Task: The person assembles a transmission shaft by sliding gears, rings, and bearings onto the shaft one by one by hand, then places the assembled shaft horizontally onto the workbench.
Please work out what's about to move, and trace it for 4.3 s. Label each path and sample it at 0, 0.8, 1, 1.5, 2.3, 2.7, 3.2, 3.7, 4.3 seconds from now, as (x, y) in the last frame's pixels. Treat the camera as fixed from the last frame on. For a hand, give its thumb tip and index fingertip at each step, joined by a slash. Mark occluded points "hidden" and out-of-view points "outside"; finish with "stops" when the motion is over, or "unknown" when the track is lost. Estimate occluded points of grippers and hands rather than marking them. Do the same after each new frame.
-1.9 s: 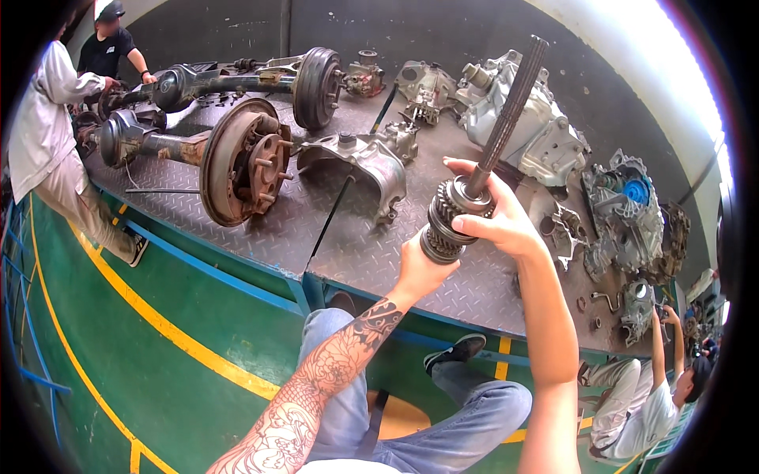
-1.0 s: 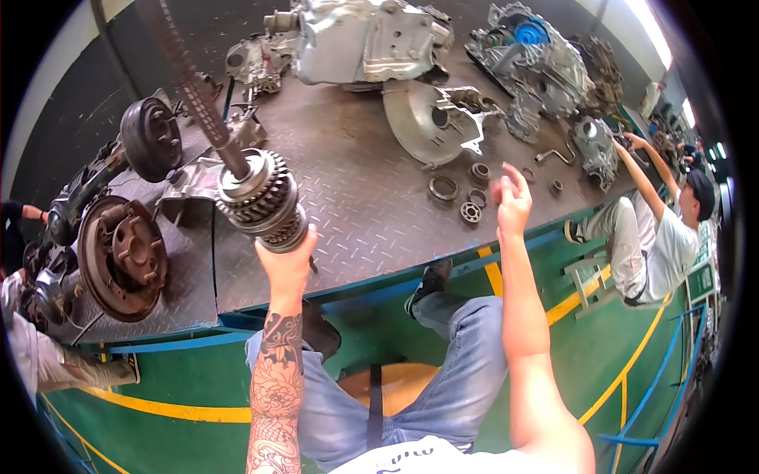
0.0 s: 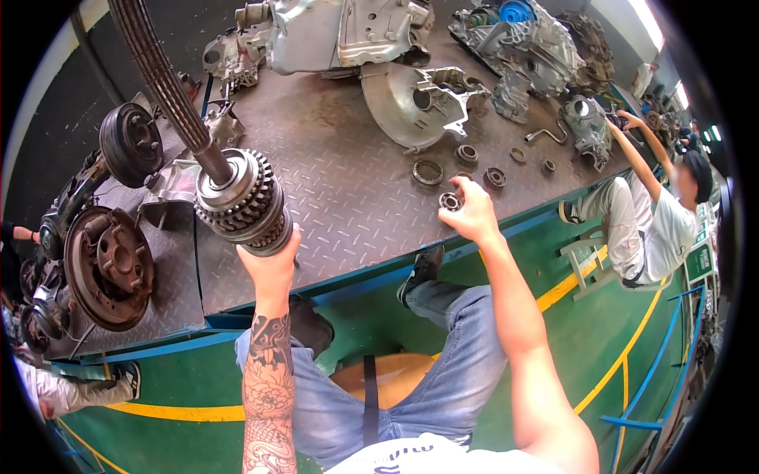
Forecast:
splined transmission shaft with gears: (234, 190) (234, 186) (232, 186) (230, 187) (240, 178) (266, 175) (269, 168) (253, 170) (258, 185)
ball bearing: (449, 201) (410, 205) (410, 194) (411, 196) (397, 174) (297, 7) (127, 39) (241, 150) (195, 174)
right hand: (445, 210)/(453, 183) (410, 204)/(407, 183) (421, 187)/(409, 176) (428, 184)/(411, 185) (414, 163)/(391, 156) outside (121, 82)/outside (221, 167)/(192, 118) (224, 177)/(210, 118)

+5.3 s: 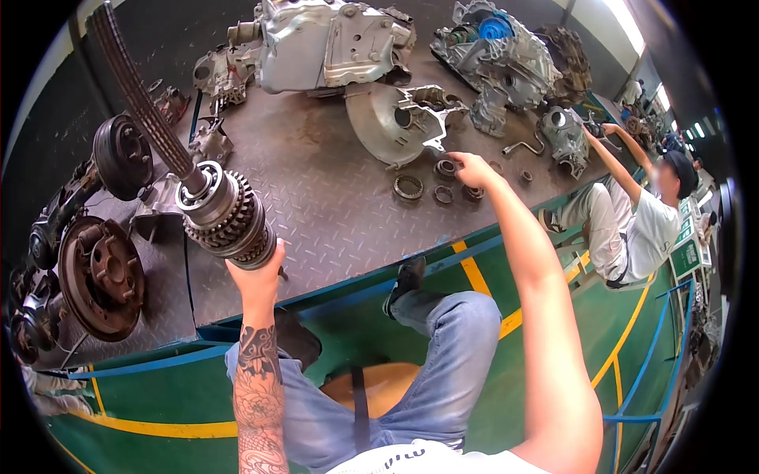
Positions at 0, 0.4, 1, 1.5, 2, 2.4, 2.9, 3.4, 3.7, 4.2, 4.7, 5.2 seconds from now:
splined transmission shaft with gears: (217, 210) (221, 212) (257, 191) (272, 180) (274, 185) (264, 187) (223, 195) (217, 204) (219, 207) (220, 205) (219, 204) (216, 209)
ball bearing: (203, 190) (207, 192) (252, 170) (269, 157) (272, 161) (263, 174) (215, 186) (210, 194) hidden hidden hidden hidden
helical gear: (446, 168) (448, 166) (497, 85) (404, 41) (127, 40) (175, 182) (198, 166) (192, 172) (197, 177) (197, 176) (203, 169) (202, 179)
left hand: (280, 241)/(262, 228) (284, 244)/(265, 229) (300, 236)/(282, 223) (303, 234)/(281, 218) (305, 236)/(282, 218) (296, 236)/(278, 221) (278, 235)/(257, 221) stops
right hand: (464, 170)/(450, 153) (447, 184)/(445, 157) (496, 98)/(495, 71) unknown

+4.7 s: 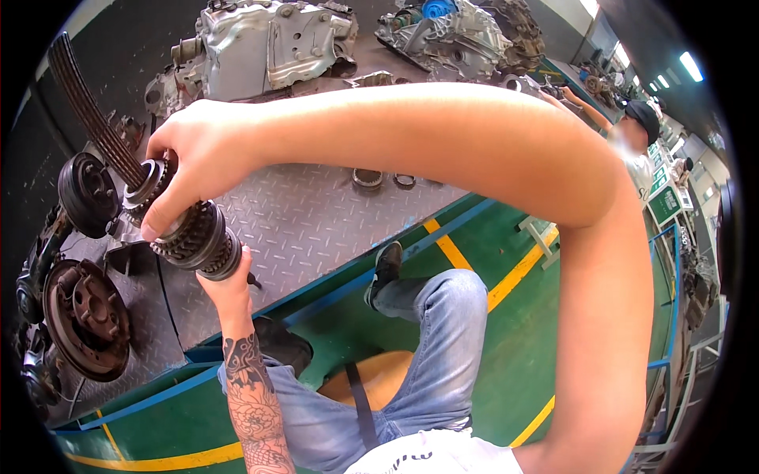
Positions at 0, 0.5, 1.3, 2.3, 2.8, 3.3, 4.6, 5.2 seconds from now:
splined transmission shaft with gears: (179, 226) (177, 232) (217, 210) (207, 215) (202, 215) (194, 222) (210, 208) (242, 191)
ball bearing: hidden hidden (214, 204) (203, 208) (198, 209) (187, 213) (205, 199) (240, 179)
helical gear: (151, 194) (151, 204) (204, 183) (191, 184) (187, 185) (173, 191) (196, 179) (240, 163)
splined synchronizer hub: hidden hidden (435, 169) (416, 91) (373, 213) stops
thin synchronizer ring: (404, 180) (404, 180) (404, 180) (404, 180) (404, 180) (407, 179) hidden (154, 185)
left hand: (246, 249)/(221, 236) (243, 249)/(220, 239) (263, 248)/(242, 237) (256, 248)/(239, 237) (255, 247)/(237, 236) (254, 248)/(233, 237) (254, 245)/(237, 235) (271, 243)/(244, 226)
right hand: (161, 248)/(173, 176) (174, 239)/(171, 153) (426, 176)/(436, 151) (417, 113)/(428, 86) (372, 227)/(377, 199) (405, 185)/(413, 158) unknown

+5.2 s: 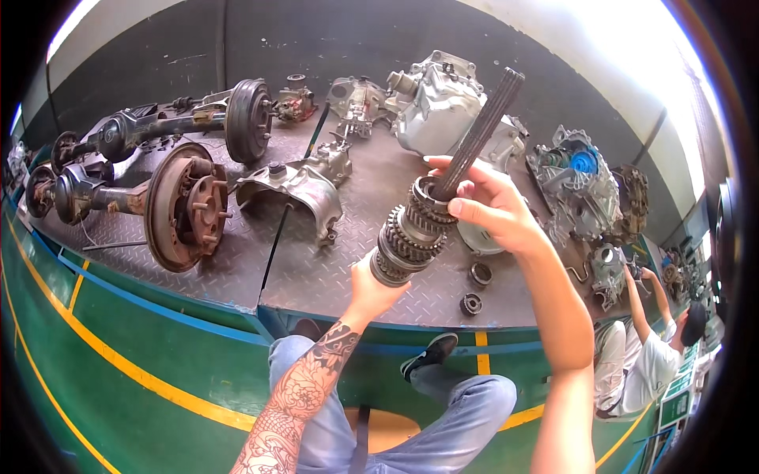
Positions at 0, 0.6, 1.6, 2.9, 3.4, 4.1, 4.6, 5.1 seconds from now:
ball bearing: (420, 220) (410, 219) (406, 215) (421, 215) (419, 217) (417, 215) (417, 219) (412, 227)
helical gear: (427, 210) (418, 203) (413, 199) (429, 202) (427, 204) (427, 199) (426, 206) (419, 214)
splined synchronizer hub: (471, 305) (471, 305) (477, 281) (435, 179) (429, 180) (435, 153) (428, 186) (428, 192)
thin synchronizer ring: (434, 196) (428, 190) (421, 186) (432, 193) (427, 196) (429, 187) (426, 199) hidden
right hand: (448, 207)/(433, 165) (429, 215)/(429, 176) (467, 295)/(478, 264) (445, 172)/(435, 135) (440, 180)/(420, 145) (453, 157)/(430, 120) (457, 182)/(415, 147) (449, 204)/(420, 155)

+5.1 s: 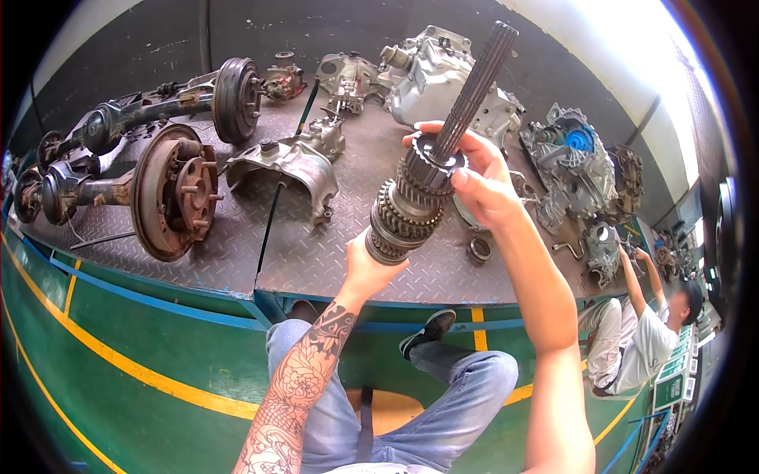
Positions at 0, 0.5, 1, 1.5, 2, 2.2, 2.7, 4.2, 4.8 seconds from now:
splined transmission shaft with gears: (407, 209) (409, 204) (396, 201) (388, 207) (389, 208) (386, 207) (380, 205) (398, 197) (408, 199)
ball bearing: (412, 201) (413, 198) hidden hidden hidden hidden hidden (401, 190) (412, 190)
helical gear: (419, 188) (421, 187) (399, 188) (379, 190) hidden hidden hidden (405, 176) (419, 173)
splined synchronizer hub: (433, 164) (437, 157) (428, 154) (429, 157) (432, 160) (431, 158) (426, 157) (413, 156) (426, 152)
wide synchronizer sleeve ring: (478, 250) (478, 250) (478, 250) (478, 250) (478, 250) (478, 250) (478, 250) (491, 201) (440, 122)
right hand: (457, 176)/(423, 126) (450, 177)/(433, 132) (433, 172)/(425, 135) (422, 186)/(416, 146) (414, 182)/(430, 143) (421, 179)/(431, 144) (416, 178)/(428, 147) (478, 221)/(513, 176) (441, 145)/(431, 94)

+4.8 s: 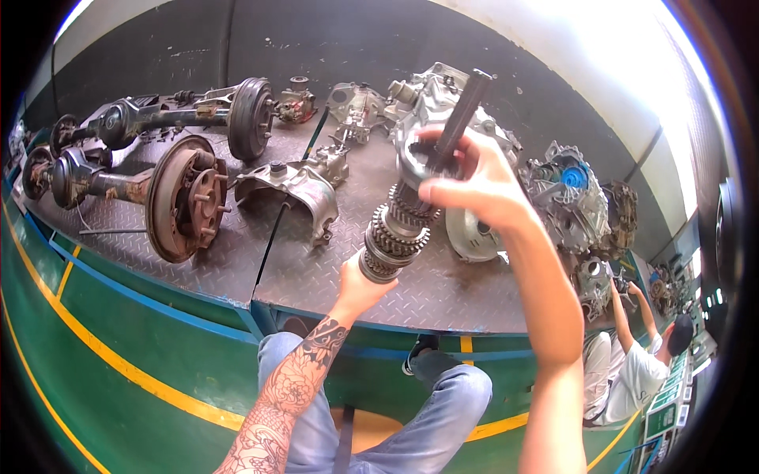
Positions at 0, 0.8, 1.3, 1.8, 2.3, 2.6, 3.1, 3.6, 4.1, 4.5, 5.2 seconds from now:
wide synchronizer sleeve ring: (429, 162) (464, 59) (473, 89) (424, 170) (423, 172) (428, 168) (425, 173) (427, 169) (432, 174) (428, 172) (425, 170)
right hand: (427, 183)/(424, 136) (472, 53)/(455, 33) (488, 85)/(481, 55) (428, 189)/(447, 136) (434, 192)/(417, 140) (425, 191)/(431, 145) (415, 184)/(416, 143) (406, 184)/(417, 140) (424, 190)/(424, 142) (414, 196)/(417, 141) (401, 179)/(414, 149)

